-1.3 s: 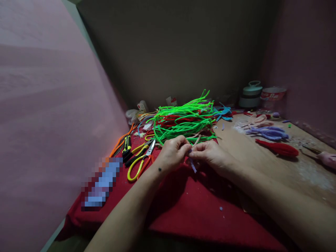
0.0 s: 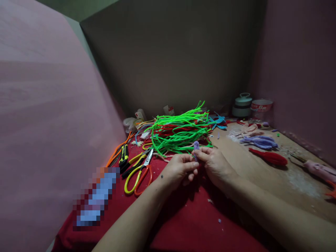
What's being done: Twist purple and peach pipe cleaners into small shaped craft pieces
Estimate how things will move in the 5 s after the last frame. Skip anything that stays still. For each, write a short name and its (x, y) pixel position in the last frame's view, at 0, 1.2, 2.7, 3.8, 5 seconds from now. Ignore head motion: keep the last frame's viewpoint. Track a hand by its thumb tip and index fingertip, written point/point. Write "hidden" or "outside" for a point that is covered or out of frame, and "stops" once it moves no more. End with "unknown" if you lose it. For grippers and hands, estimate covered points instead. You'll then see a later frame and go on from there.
purple pipe cleaner piece: (196, 150) (188, 166) (186, 157) (191, 150) (194, 152)
left hand: (201, 164)/(196, 170) (188, 157)/(187, 157) (191, 156)/(186, 160) (194, 156)/(190, 162) (192, 157)/(192, 163)
right hand: (192, 150)/(195, 157) (185, 166)/(187, 171) (186, 163)/(190, 168) (192, 151)/(195, 156) (195, 158)/(198, 160)

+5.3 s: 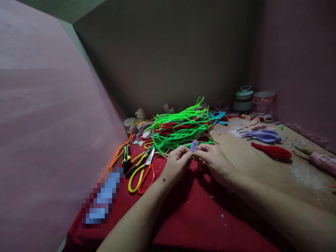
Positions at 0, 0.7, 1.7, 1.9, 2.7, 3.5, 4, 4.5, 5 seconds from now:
purple pipe cleaner piece: (194, 148) (195, 150) (196, 153) (195, 145) (191, 152) (190, 155) (189, 152) (196, 145) (195, 145)
left hand: (194, 152)/(191, 159) (196, 153)/(194, 158) (198, 155)/(195, 161) (195, 150)/(194, 156) (191, 149)/(190, 151) (188, 150)/(189, 156) (186, 146)/(186, 152) (200, 160)/(198, 158) (194, 161)/(194, 161)
right hand: (194, 154)/(198, 157) (195, 145)/(198, 148) (194, 145)/(197, 150) (193, 146)/(187, 150) (186, 158)/(192, 165) (188, 160)/(189, 167) (188, 158)/(191, 165) (193, 148)/(193, 152) (192, 149)/(197, 157)

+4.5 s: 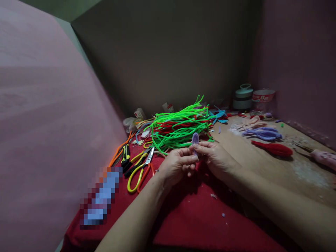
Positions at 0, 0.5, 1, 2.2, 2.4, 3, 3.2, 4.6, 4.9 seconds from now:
purple pipe cleaner piece: (195, 143) (194, 143) (190, 148) (190, 157) (190, 158) (190, 161) (190, 159) (192, 154) (192, 154)
left hand: (199, 159)/(198, 156) (194, 160)/(194, 160) (192, 148)/(192, 150) (189, 147)/(187, 152) (188, 147)/(187, 152) (192, 148)/(190, 153) (191, 148)/(190, 153) (195, 155)/(191, 159) (195, 155)/(191, 161)
right hand: (193, 146)/(192, 151) (191, 147)/(197, 155) (187, 155)/(194, 161) (189, 151)/(194, 161) (189, 155)/(195, 161) (190, 156)/(195, 163) (189, 159)/(195, 165) (194, 145)/(195, 148) (193, 145)/(195, 149)

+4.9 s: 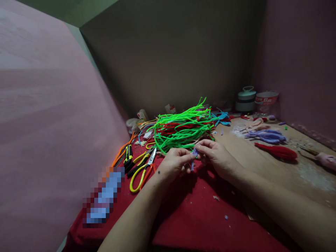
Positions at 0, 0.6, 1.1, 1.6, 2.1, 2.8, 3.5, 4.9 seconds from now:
left hand: (198, 156)/(194, 162) (198, 155)/(194, 162) (198, 156)/(193, 161) (196, 154)/(194, 162) (196, 155)/(192, 157) (192, 156)/(190, 160) (191, 158)/(190, 158) (192, 163)/(194, 161)
right hand: (196, 146)/(197, 150) (195, 148)/(197, 150) (197, 147)/(200, 152) (194, 150)/(195, 153) (192, 158)/(196, 164) (192, 161)/(194, 166) (193, 163)/(196, 165) (194, 165)/(191, 159)

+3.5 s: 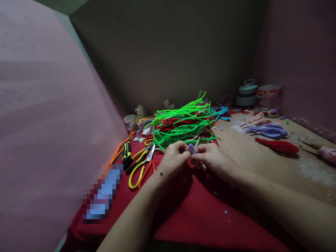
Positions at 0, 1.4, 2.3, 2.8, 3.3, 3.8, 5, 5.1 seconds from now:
left hand: (190, 154)/(189, 154) (191, 159)/(193, 157) (190, 161)/(189, 155) (194, 147)/(188, 152) (193, 145)/(189, 151) (195, 146)/(191, 149) (196, 149)/(194, 155) (193, 147)/(192, 156)
right hand: (192, 159)/(195, 161) (193, 161)/(190, 155) (191, 163)/(192, 158) (188, 158)/(189, 159) (187, 160)/(193, 165) (188, 161)/(192, 167) (192, 162)/(195, 164) (192, 162)/(195, 164)

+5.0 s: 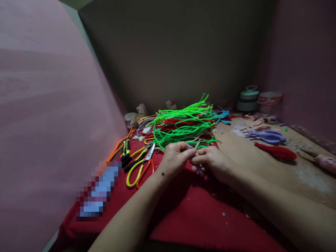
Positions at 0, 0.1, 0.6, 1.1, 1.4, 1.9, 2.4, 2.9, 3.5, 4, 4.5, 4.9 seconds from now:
purple pipe cleaner piece: (194, 154) (195, 156) (195, 146) (193, 145) (194, 150) (195, 151) (196, 147) (198, 146) (197, 145) (194, 147) (193, 148) (198, 143)
left hand: (196, 151)/(193, 156) (193, 148)/(191, 157) (185, 137)/(186, 144) (196, 150)/(194, 148) (195, 148)/(196, 155) (200, 158)/(196, 164) (197, 152)/(194, 161) (198, 152)/(194, 160) (195, 150)/(191, 157) (197, 151)/(193, 159) (197, 151)/(191, 161) (197, 150)/(194, 156)
right hand: (191, 163)/(194, 165) (191, 163)/(194, 165) (190, 150)/(192, 156) (193, 147)/(191, 151) (196, 142)/(195, 146) (194, 146)/(196, 152) (198, 138)/(194, 145) (195, 144)/(193, 144) (200, 136)/(194, 142) (195, 143)/(193, 145) (194, 145)/(193, 146) (195, 146)/(195, 147)

